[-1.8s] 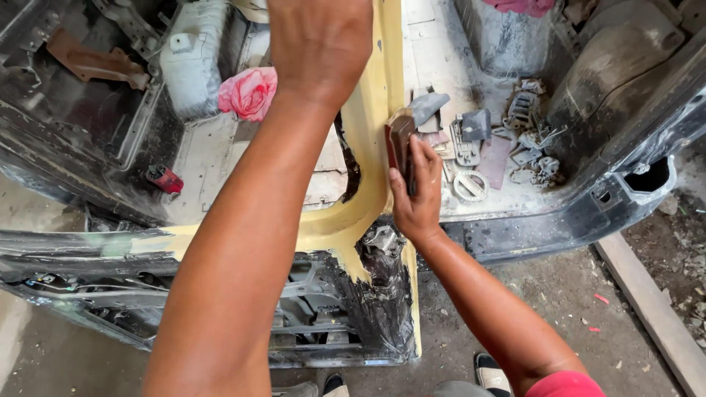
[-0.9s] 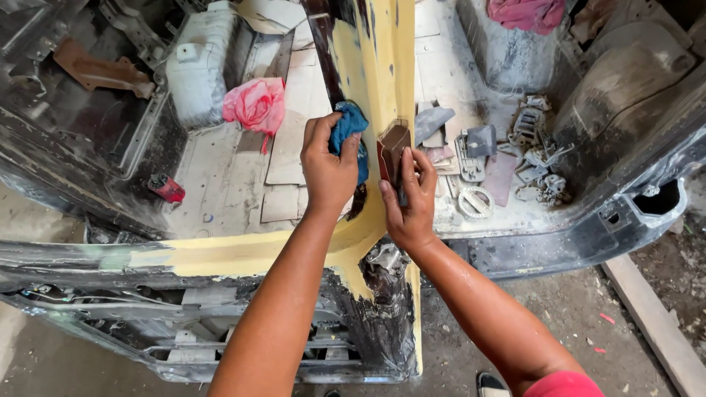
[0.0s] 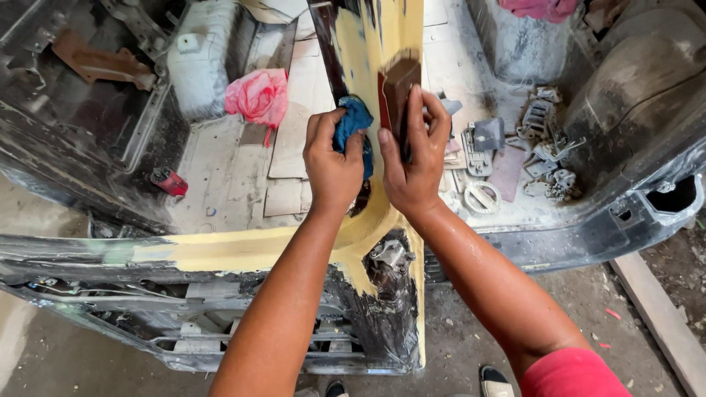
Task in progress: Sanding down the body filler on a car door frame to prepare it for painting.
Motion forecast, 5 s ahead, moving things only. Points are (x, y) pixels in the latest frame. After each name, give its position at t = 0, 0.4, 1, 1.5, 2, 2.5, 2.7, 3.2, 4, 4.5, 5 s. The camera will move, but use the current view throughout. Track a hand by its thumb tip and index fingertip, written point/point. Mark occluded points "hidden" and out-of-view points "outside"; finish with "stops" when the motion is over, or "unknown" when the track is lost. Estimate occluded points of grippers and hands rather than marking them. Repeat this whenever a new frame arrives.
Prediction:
brown sanding block with sandpaper: (398, 105) (396, 97) (395, 148) (397, 105) (397, 146) (398, 117) (395, 145) (398, 120) (396, 138) (397, 124) (405, 181)
left hand: (357, 127)/(344, 110) (356, 130)/(345, 112) (357, 127)/(344, 110) (359, 129)/(347, 112) (358, 127)/(346, 109) (356, 128)/(345, 111) (358, 128)/(346, 111) (358, 129)/(346, 113) (355, 126)/(344, 109) (360, 131)/(349, 116) (374, 20)/(379, 8)
right hand: (384, 134)/(413, 91) (384, 131)/(412, 86) (386, 165)/(409, 128) (384, 138)/(413, 95) (388, 168)/(412, 129) (386, 149)/(412, 106) (388, 170)/(411, 131) (385, 151)/(412, 109) (387, 165)/(413, 125) (387, 152)/(412, 109) (398, 201)/(418, 166)

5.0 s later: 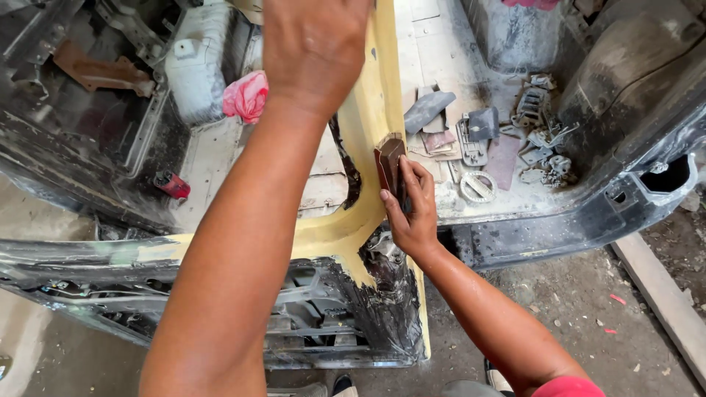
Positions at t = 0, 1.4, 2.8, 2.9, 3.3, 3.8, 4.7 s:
brown sanding block with sandpaper: (390, 172) (365, 43) (371, 108) (369, 90) (373, 108) (365, 68) (366, 177)
left hand: (348, 11)/outside (331, 105)/(323, 84) (329, 103)/(319, 83) (331, 106)/(321, 87) (333, 107)/(322, 88) (334, 107)/(323, 90) (342, 164)/(345, 138)
right hand: (385, 193)/(403, 156) (355, 80)/(383, 24) (364, 132)/(385, 89) (360, 115)/(383, 69) (364, 127)/(386, 84) (356, 96)/(382, 46) (355, 205)/(385, 151)

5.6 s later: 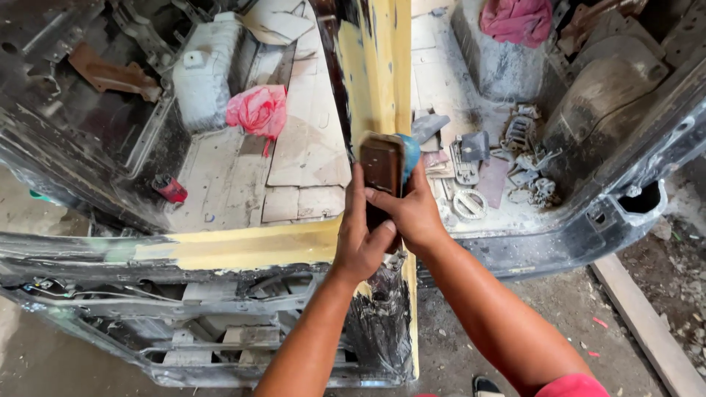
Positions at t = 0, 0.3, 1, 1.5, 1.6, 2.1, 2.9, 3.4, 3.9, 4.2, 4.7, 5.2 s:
brown sanding block with sandpaper: (382, 182) (392, 166) (368, 121) (350, 84) (344, 66) (312, 14) (335, 59) (363, 145) (356, 132) (362, 164) (357, 130) (359, 154)
blue rag: (408, 154) (408, 125) (402, 121) (403, 123) (405, 128) (403, 134) (403, 138) (413, 156) (406, 168) (409, 173) stops
left hand: (389, 223)/(352, 168) (411, 214)/(361, 151) unknown
right hand: (369, 192)/(389, 148) (384, 183)/(385, 143) (399, 137)/(410, 107) (399, 144)/(408, 115) (399, 145)/(410, 116) (398, 145)/(411, 118) (401, 151)/(411, 125) (405, 171)/(412, 146) (404, 183)/(409, 158) stops

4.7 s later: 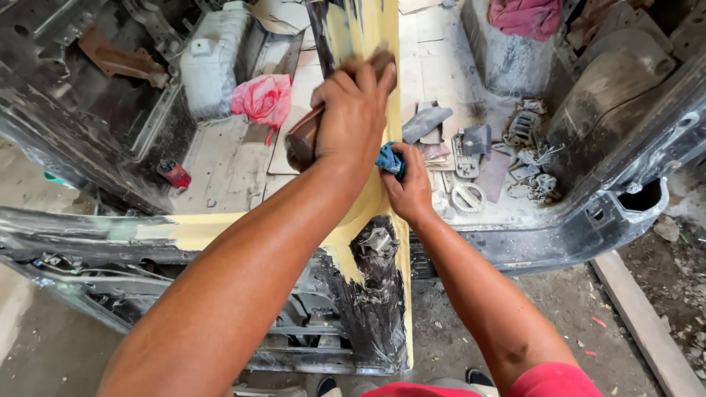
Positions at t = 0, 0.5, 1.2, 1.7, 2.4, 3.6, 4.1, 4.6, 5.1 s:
brown sanding block with sandpaper: (339, 111) (340, 136) (338, 125) (339, 133) (336, 109) (344, 143) (338, 110) (336, 153) (333, 119)
left hand: (361, 108)/(386, 68) (362, 122)/(388, 84) (359, 117)/(384, 78) (364, 126)/(388, 90) (362, 113)/(385, 71) (369, 133)/(391, 97) (361, 113)/(386, 73) (362, 143)/(384, 108) (356, 122)/(383, 78)

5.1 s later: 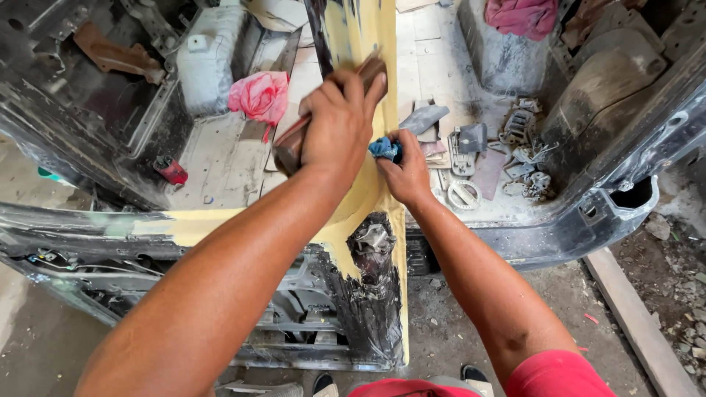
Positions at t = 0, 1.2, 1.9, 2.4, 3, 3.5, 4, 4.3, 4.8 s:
brown sanding block with sandpaper: (329, 115) outside (363, 161) (356, 180) (333, 141) (373, 158) (377, 114) (371, 79) (371, 104)
blue rag: (384, 149) hidden (398, 168) (367, 168) (324, 168) (338, 170) (303, 92) (308, 57) (310, 56)
left hand: (351, 118)/(377, 74) (296, 44)/outside (377, 183)/(335, 149) (359, 206)/(328, 167) (333, 160)/(329, 142) (330, 158)/(330, 146) (302, 88)/(293, 70) (311, 51)/(299, 30) (313, 59)/(302, 40)

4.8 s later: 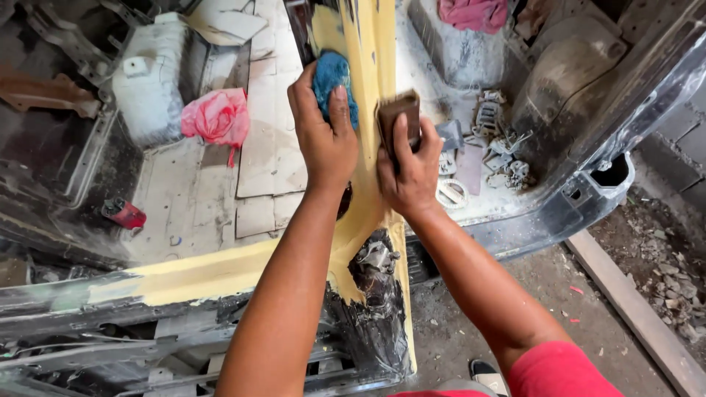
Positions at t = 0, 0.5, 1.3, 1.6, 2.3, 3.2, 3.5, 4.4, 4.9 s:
brown sanding block with sandpaper: (398, 129) (399, 80) (400, 126) (401, 103) (400, 148) (400, 149) (401, 86) (399, 50) (396, 29)
right hand: (387, 145)/(403, 110) (380, 118)/(400, 74) (392, 133)/(423, 91) (393, 116)/(425, 71) (393, 148)/(418, 110) (391, 154)/(416, 116) (390, 97)/(422, 50) (384, 69)/(418, 19) (382, 53)/outside

